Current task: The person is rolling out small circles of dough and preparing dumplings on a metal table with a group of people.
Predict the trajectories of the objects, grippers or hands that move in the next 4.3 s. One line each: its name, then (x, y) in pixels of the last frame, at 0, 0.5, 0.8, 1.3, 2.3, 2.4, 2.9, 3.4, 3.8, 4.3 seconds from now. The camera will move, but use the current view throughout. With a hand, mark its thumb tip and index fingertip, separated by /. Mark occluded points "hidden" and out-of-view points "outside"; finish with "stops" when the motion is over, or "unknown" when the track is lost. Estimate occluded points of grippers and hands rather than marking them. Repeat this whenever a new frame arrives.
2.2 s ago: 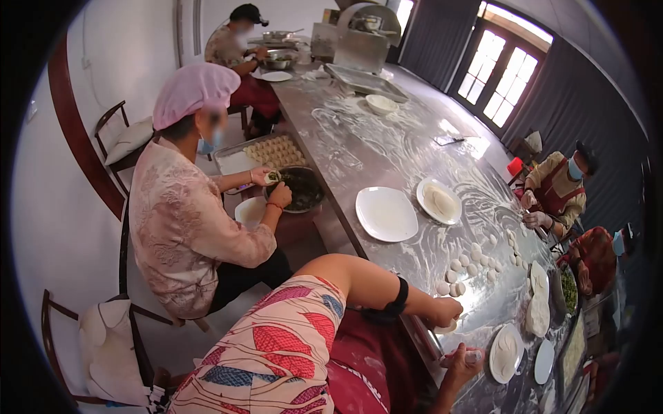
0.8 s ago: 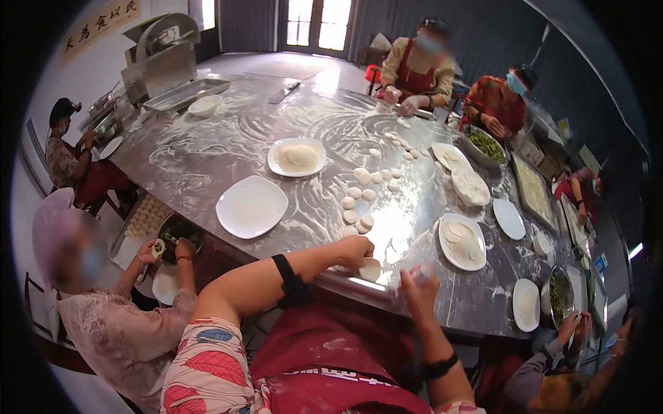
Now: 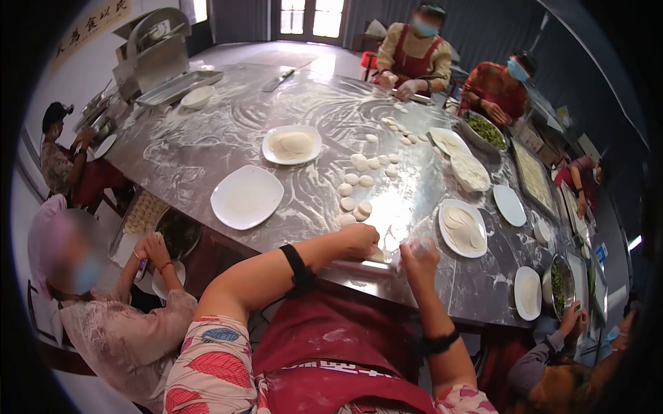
metal rolling pin with upright handle: (366, 266) (369, 264) (367, 262) (348, 266) hidden hidden (353, 273) (361, 278) (356, 275) (363, 282)
left hand: (373, 250)/(371, 248) (373, 254)/(368, 249) (366, 250)/(365, 249) (245, 193)/(226, 178) (155, 149)/(152, 151) (187, 158)/(178, 156) (324, 249)/(323, 242) (351, 239)/(350, 238) (337, 221)/(339, 217) (364, 255)/(358, 244)

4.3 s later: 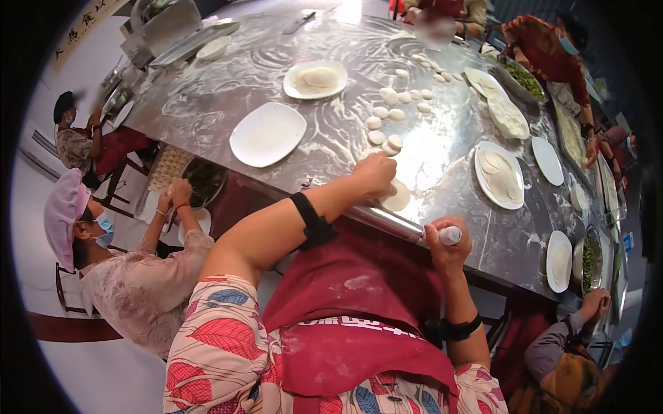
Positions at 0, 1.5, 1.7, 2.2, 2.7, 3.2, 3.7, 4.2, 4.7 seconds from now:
metal rolling pin with upright handle: (390, 221) (390, 218) (393, 199) (396, 198) (393, 196) (390, 199) (391, 218) (401, 224) (375, 212)
round dough wrapper: (395, 196) (396, 197) (402, 188) (403, 187) (399, 186) (397, 186) (397, 195) (503, 181) (503, 181)
left hand: (393, 193)/(387, 180) (395, 190)/(394, 185) (401, 185)/(400, 181) (401, 186)/(399, 184) (400, 184)/(396, 180) (392, 183)/(391, 181) (405, 187)/(406, 185) (451, 165)/(451, 155) (336, 109)/(303, 57)
right hand: (427, 226)/(439, 227) (434, 205)/(444, 207) (435, 173)/(444, 177) (435, 171)/(445, 176) (435, 170)/(444, 174) (437, 174)/(445, 180) (433, 215)/(441, 220) (434, 208)/(445, 211) (434, 198)/(445, 204)

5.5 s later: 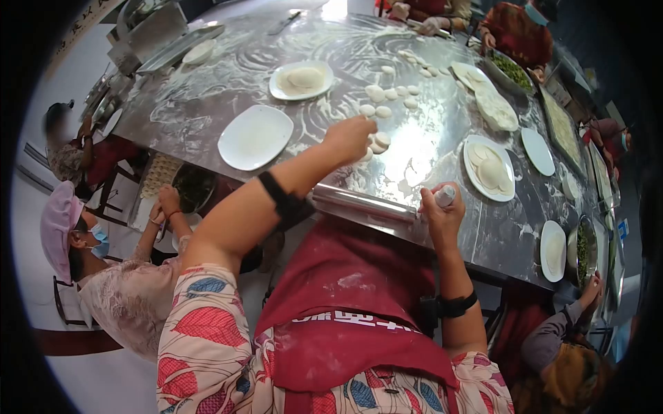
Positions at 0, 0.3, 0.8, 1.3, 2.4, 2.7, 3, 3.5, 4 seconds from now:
metal rolling pin with upright handle: (366, 204) (373, 206) (376, 199) (376, 197) (376, 204) (377, 196) (372, 213) stops
round dough wrapper: (381, 139) (385, 146) hidden hidden (389, 191) (391, 186) (391, 194) stops
left hand: (371, 142)/(373, 132) (386, 140)/(387, 135) (388, 185)/(387, 180) (388, 183)/(388, 179) (389, 190)/(386, 185) (386, 183)/(386, 179) stops
right hand: (424, 190)/(434, 195) (424, 191)/(434, 195) (424, 174)/(433, 179) (422, 168)/(431, 173) (425, 184)/(434, 188) (424, 167)/(433, 170) (424, 190)/(433, 195) stops

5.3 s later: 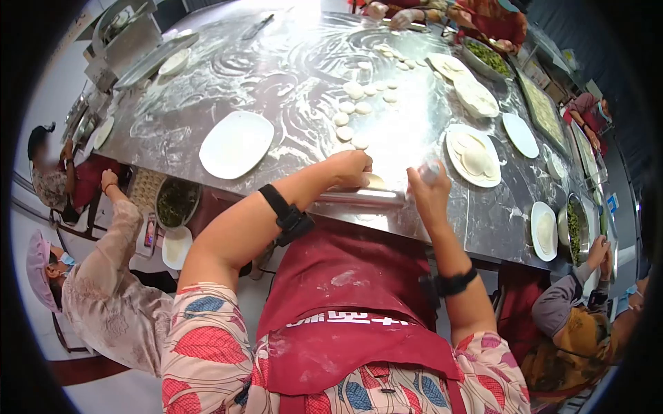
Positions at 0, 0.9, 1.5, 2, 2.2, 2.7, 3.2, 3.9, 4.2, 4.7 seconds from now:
metal rolling pin with upright handle: (362, 197) (368, 214) (357, 209) (366, 208) (369, 198) (371, 200) (364, 209) (368, 193) (365, 211) (368, 206)
round dough wrapper: (373, 182) (479, 156) stops
round dough wrapper: hidden hidden (350, 151) (368, 186) (367, 187) (367, 190) (367, 193) (378, 185) (373, 190) (373, 190)
left hand: (366, 179)/(364, 174) (405, 110)/(404, 109) (353, 157)/(341, 144) (364, 181)/(366, 173) (367, 185)/(373, 182) (368, 182)/(371, 182) (366, 185)/(367, 182) (371, 179)/(369, 179) (369, 185)/(367, 181) (370, 186)/(365, 184)
right hand: (409, 168)/(419, 172) (411, 201)/(421, 204) (413, 194)/(421, 196) (415, 184)/(419, 188) (412, 162)/(417, 168) (413, 167)/(421, 173) (411, 187)/(420, 189) (408, 161)/(418, 166) (412, 192)/(420, 196) (412, 181)/(422, 180)

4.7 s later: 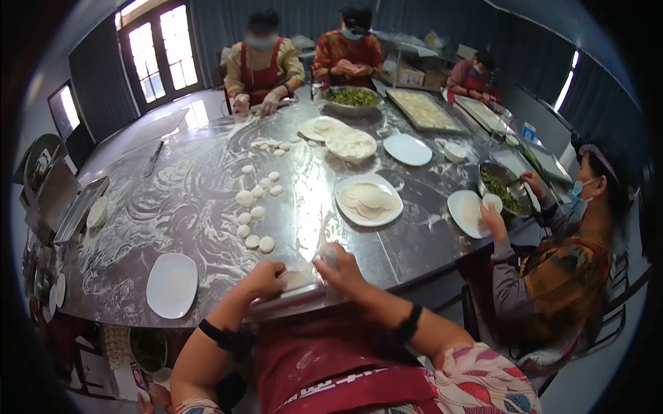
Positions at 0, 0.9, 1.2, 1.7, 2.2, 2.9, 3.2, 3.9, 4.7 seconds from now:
round dough wrapper: (294, 279) (298, 276) (301, 266) (297, 274) (295, 275) (360, 185) stops
round dough wrapper: (266, 244) (266, 244) (266, 244) (266, 244) (266, 244) (274, 245) (277, 246) (289, 280) hidden
left hand: (287, 279)/(283, 279) (285, 276)/(284, 277) (287, 269)/(287, 267) (283, 272)/(284, 271) (284, 281)/(279, 277) (320, 201)/(318, 197) (280, 250)/(284, 240) (289, 275)/(285, 271) (282, 277)/(282, 275)
right hand: (314, 260)/(323, 254) (315, 262)/(325, 261) (309, 253)/(318, 252) (314, 259)/(323, 258) (316, 264)/(324, 262) (321, 276)/(330, 272) (320, 274)/(329, 273) (314, 263)/(323, 262) (311, 253)/(319, 252)

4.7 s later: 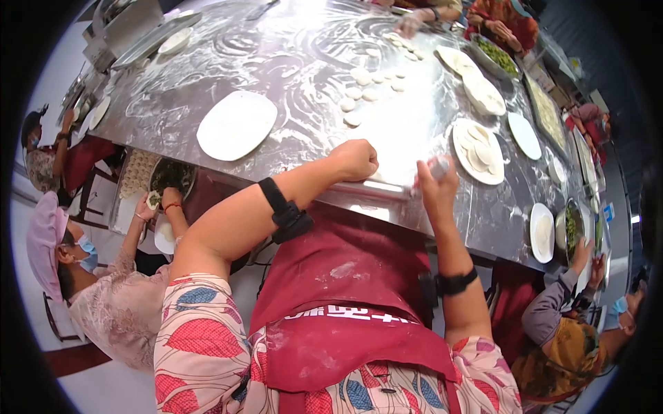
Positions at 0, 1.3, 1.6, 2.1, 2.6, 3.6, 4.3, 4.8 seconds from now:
metal rolling pin with upright handle: (371, 189) (366, 190) (367, 189) (368, 198) (367, 199) (392, 201) (367, 202) (365, 196)
round dough wrapper: hidden (377, 175) (380, 174) (377, 176) (376, 176) (481, 148) stops
round dough wrapper: (352, 119) (352, 119) (352, 119) (352, 119) (352, 119) hidden (358, 169) (356, 177)
left hand: (370, 170)/(370, 169) (370, 171)/(370, 169) (378, 169)/(373, 166) (372, 166)/(372, 165) (375, 167)/(375, 163) (465, 124)/(460, 119) (365, 167)/(361, 159) (367, 165)/(368, 166)
right hand: (421, 163)/(429, 167) (420, 169)/(429, 173) (421, 166)/(431, 172) (420, 179)/(429, 181) (420, 178)/(430, 183) (422, 193)/(430, 195) (419, 188)/(428, 194) (421, 178)/(429, 182)

